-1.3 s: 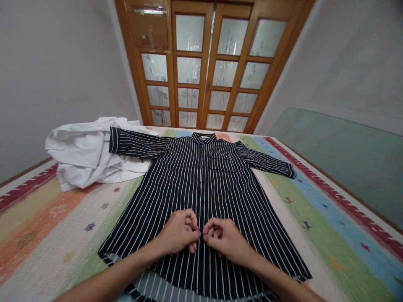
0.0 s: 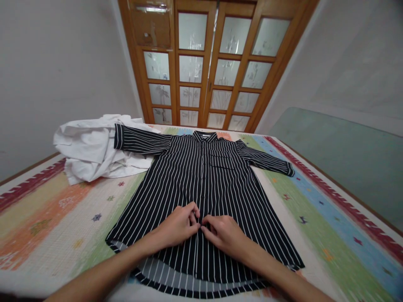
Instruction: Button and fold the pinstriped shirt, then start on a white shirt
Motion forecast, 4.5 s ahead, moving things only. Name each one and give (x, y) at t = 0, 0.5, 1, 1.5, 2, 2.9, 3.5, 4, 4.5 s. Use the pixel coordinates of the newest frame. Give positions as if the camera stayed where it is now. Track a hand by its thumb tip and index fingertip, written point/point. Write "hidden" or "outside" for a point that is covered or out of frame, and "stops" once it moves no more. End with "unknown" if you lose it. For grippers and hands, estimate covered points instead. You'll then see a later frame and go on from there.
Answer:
left hand: (198, 225)/(200, 221) (156, 206)/(153, 204) (130, 211)/(124, 216) (125, 213)/(119, 220) (122, 214)/(118, 224) (173, 159)/(166, 158) (168, 162)/(161, 158) unknown
right hand: (203, 229)/(203, 230) (233, 220)/(231, 217) (273, 221)/(284, 230) (277, 224)/(286, 233) (282, 229)/(290, 236) (221, 170)/(222, 170) (215, 157)/(218, 153) unknown

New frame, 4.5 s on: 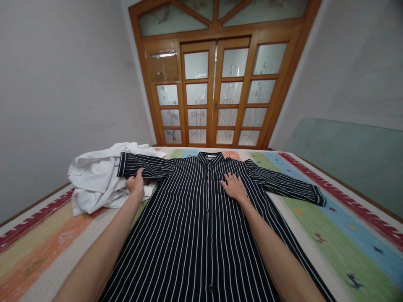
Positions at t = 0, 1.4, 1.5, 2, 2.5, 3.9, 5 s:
left hand: (141, 168)/(142, 174) (200, 185)/(199, 175) (198, 180)/(197, 172) (204, 170)/(204, 169) (201, 168)/(201, 170) (188, 171)/(182, 167) (210, 173)/(207, 168)

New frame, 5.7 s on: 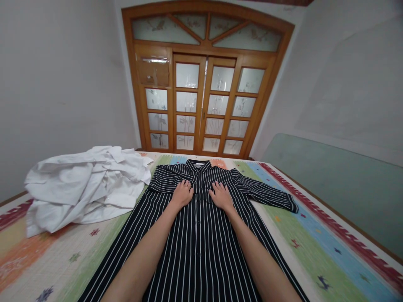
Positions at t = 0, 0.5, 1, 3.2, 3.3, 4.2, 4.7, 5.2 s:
left hand: (193, 188)/(191, 185) (194, 192)/(191, 185) (194, 189)/(192, 183) (199, 193)/(193, 184) unknown

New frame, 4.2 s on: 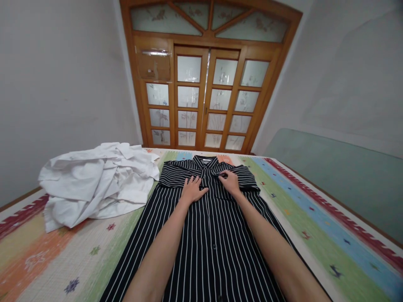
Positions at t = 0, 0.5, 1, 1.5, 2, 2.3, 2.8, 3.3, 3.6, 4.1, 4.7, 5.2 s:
left hand: (208, 188)/(201, 179) (208, 188)/(202, 180) (208, 188)/(202, 180) (208, 189)/(205, 178) (212, 192)/(212, 185) (212, 192)/(214, 183) (212, 192)/(213, 186) (212, 192)/(215, 187) (212, 192)/(214, 187) (212, 191)/(214, 183) (212, 191)/(214, 181) (212, 191)/(213, 186)
right hand: (222, 175)/(221, 174) (216, 180)/(213, 177) (218, 180)/(217, 178) (211, 186)/(206, 180) (214, 179)/(217, 174) (224, 176)/(229, 171) (235, 173)/(242, 171) (232, 173)/(235, 170) (235, 170)/(241, 169) (218, 168)/(218, 164) (209, 169)/(217, 165) (215, 167)/(216, 166)

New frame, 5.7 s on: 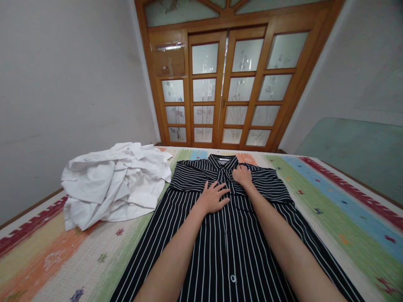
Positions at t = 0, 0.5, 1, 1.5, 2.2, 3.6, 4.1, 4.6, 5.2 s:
right hand: (235, 169)/(237, 167) (230, 169)/(235, 165) (231, 170)/(230, 169) (231, 169)/(231, 166) (232, 168)/(238, 164) (265, 170)/(270, 166) (247, 181)/(258, 176) (244, 182)/(253, 175) (245, 186)/(251, 181)

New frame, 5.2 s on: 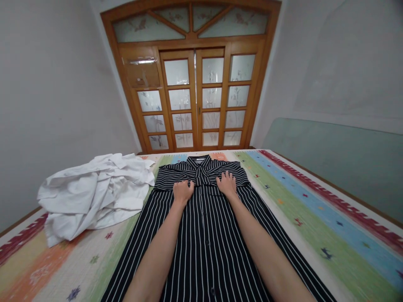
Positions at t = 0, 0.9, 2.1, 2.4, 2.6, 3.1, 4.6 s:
black pinstriped shirt: (206, 221) (205, 219) (207, 230) (207, 231) (207, 234) (206, 234) (207, 229)
left hand: (191, 182)/(188, 185) (191, 186)/(190, 186) (165, 218)/(162, 205) (155, 242)/(154, 222) (143, 244)/(141, 225) (141, 227)/(135, 213) (140, 215)/(142, 213)
right hand: (218, 178)/(223, 174) (210, 182)/(214, 177) (242, 215)/(245, 200) (248, 221)/(249, 206) (258, 230)/(257, 212) (277, 232)/(273, 214) (272, 214)/(268, 211)

